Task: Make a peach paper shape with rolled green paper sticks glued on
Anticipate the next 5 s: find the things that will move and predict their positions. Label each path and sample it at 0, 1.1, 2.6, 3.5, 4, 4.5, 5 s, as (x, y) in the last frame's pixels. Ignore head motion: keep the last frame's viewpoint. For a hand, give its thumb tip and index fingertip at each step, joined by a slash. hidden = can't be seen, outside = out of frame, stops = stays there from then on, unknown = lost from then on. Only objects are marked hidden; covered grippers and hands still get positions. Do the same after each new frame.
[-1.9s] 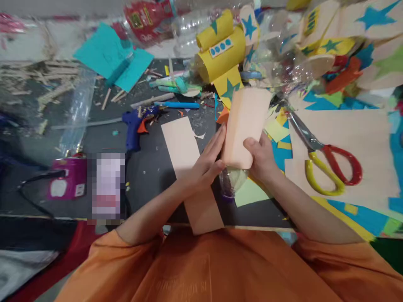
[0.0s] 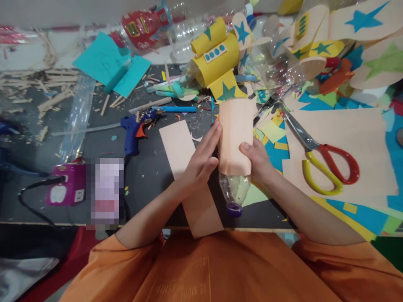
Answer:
plastic bottle wrapped in peach paper: (236, 149) (258, 131) (235, 148) (244, 138) (245, 135) (254, 128) (254, 125)
blue hot glue gun: (135, 126) (135, 126) (135, 126) (135, 126) (137, 125) (157, 127) (181, 139)
left hand: (218, 166)/(225, 126) (230, 181)/(242, 145) (214, 145)/(210, 150) (189, 135)/(192, 139) (155, 134)/(129, 139) (176, 136)/(162, 134) (196, 156)/(185, 150)
right hand: (237, 142)/(228, 138) (262, 122)/(250, 123) (239, 141)/(223, 135) (250, 131)/(234, 129) (254, 126)/(231, 122) (267, 116)/(240, 116) (266, 112)/(240, 117)

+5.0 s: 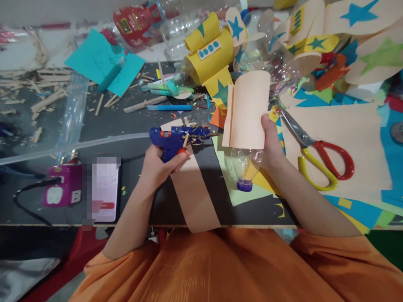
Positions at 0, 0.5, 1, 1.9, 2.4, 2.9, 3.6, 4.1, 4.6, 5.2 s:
plastic bottle wrapped in peach paper: (248, 122) (248, 123) (248, 123) (238, 134) (235, 138) (232, 143) (240, 135) (249, 126) (250, 126) (240, 124)
blue hot glue gun: (174, 138) (179, 146) (183, 147) (176, 143) (168, 138) (155, 134) (140, 129) (177, 131) (165, 131) (148, 130)
left hand: (191, 155)/(181, 149) (186, 154)/(186, 165) (190, 155)/(183, 166) (183, 151)/(174, 162) (175, 147)/(169, 160) (169, 138)/(162, 153) (147, 128)/(151, 133) (176, 132)/(187, 135) unknown
right hand: (260, 110)/(235, 115) (261, 111)/(235, 113) (261, 111)/(234, 115) (247, 124)/(230, 124) (244, 129)/(226, 127) (239, 134)/(227, 134) (252, 119)/(230, 130) (264, 111)/(233, 118) (267, 111)/(235, 118) (258, 114)/(226, 118)

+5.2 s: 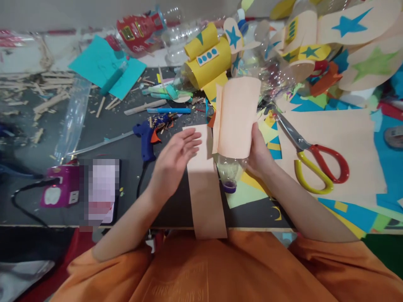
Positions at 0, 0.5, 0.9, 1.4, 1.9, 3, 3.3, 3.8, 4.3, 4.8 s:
plastic bottle wrapped in peach paper: (238, 128) (232, 128) (233, 129) (234, 128) (233, 129) (222, 144) (223, 143) (222, 148) stops
left hand: (184, 138)/(192, 132) (193, 139)/(204, 133) (191, 151)/(202, 135) (195, 165)/(205, 138) (197, 142)/(196, 138) (207, 164)/(212, 131) (178, 144)/(200, 132) (182, 145)/(197, 126) (188, 147)/(197, 124) (188, 150)/(205, 136)
right hand: (254, 118)/(224, 121) (238, 131)/(223, 126) (239, 129)/(222, 129) (241, 126)/(224, 124) (241, 128)/(222, 130) (226, 142)/(213, 134) (229, 139)/(214, 137) (229, 141)/(212, 140) (227, 143)/(211, 144) (228, 142)/(210, 143)

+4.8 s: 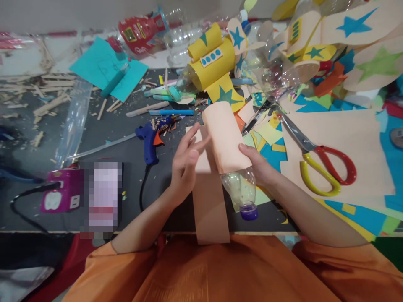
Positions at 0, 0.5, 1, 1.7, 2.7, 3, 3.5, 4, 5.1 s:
plastic bottle wrapped in peach paper: (229, 151) (229, 153) (237, 141) (242, 133) (242, 134) (237, 140) (224, 155) (249, 130) (185, 122)
left hand: (194, 153)/(210, 138) (202, 153)/(205, 126) (221, 170)/(229, 139) (216, 172)/(236, 151) (220, 179)/(232, 145) (219, 176)/(227, 138) (204, 160)/(207, 122) (227, 187)/(240, 147) (176, 130)/(191, 128)
right hand: (234, 144)/(215, 145) (234, 143)/(215, 146) (245, 132)/(220, 134) (253, 125)/(227, 126) (251, 128)/(229, 127) (245, 134)/(224, 131) (232, 153)/(216, 143) (261, 127)/(232, 133) (211, 172)/(206, 149)

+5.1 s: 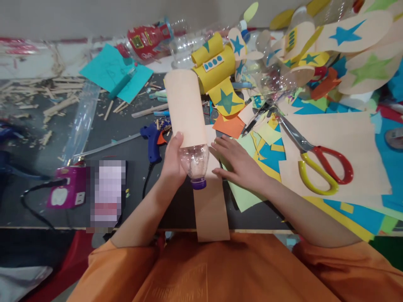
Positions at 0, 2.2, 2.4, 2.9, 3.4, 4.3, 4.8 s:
plastic bottle wrapped in peach paper: (188, 121) (226, 102) stops
peach paper strip: (210, 185) hidden (238, 128) (226, 140) (226, 145) (210, 166) (213, 176)
left hand: (180, 129)/(193, 128) (203, 155)/(210, 135) (205, 162)/(211, 127) (198, 149)/(210, 149) (213, 158)/(212, 152) (200, 166)/(204, 150) (205, 187)/(212, 172)

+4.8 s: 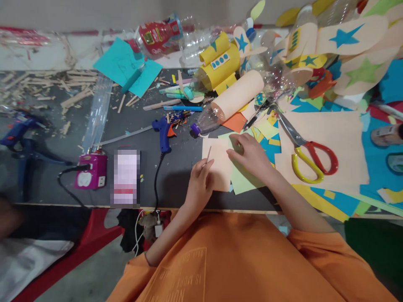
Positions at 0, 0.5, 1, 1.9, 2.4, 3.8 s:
peach paper strip: (217, 164) (223, 172) (216, 167) (224, 167) (224, 168) (219, 166)
left hand: (209, 174)/(215, 161) (214, 182)/(219, 169) (215, 181)/(210, 160) (208, 174)/(216, 161) (218, 175)/(222, 162) (212, 171)/(219, 157)
right hand: (228, 150)/(227, 141) (227, 149)/(225, 151) (226, 153)/(220, 149) (226, 153)/(229, 150) (224, 152)/(226, 146) (227, 145)/(227, 146)

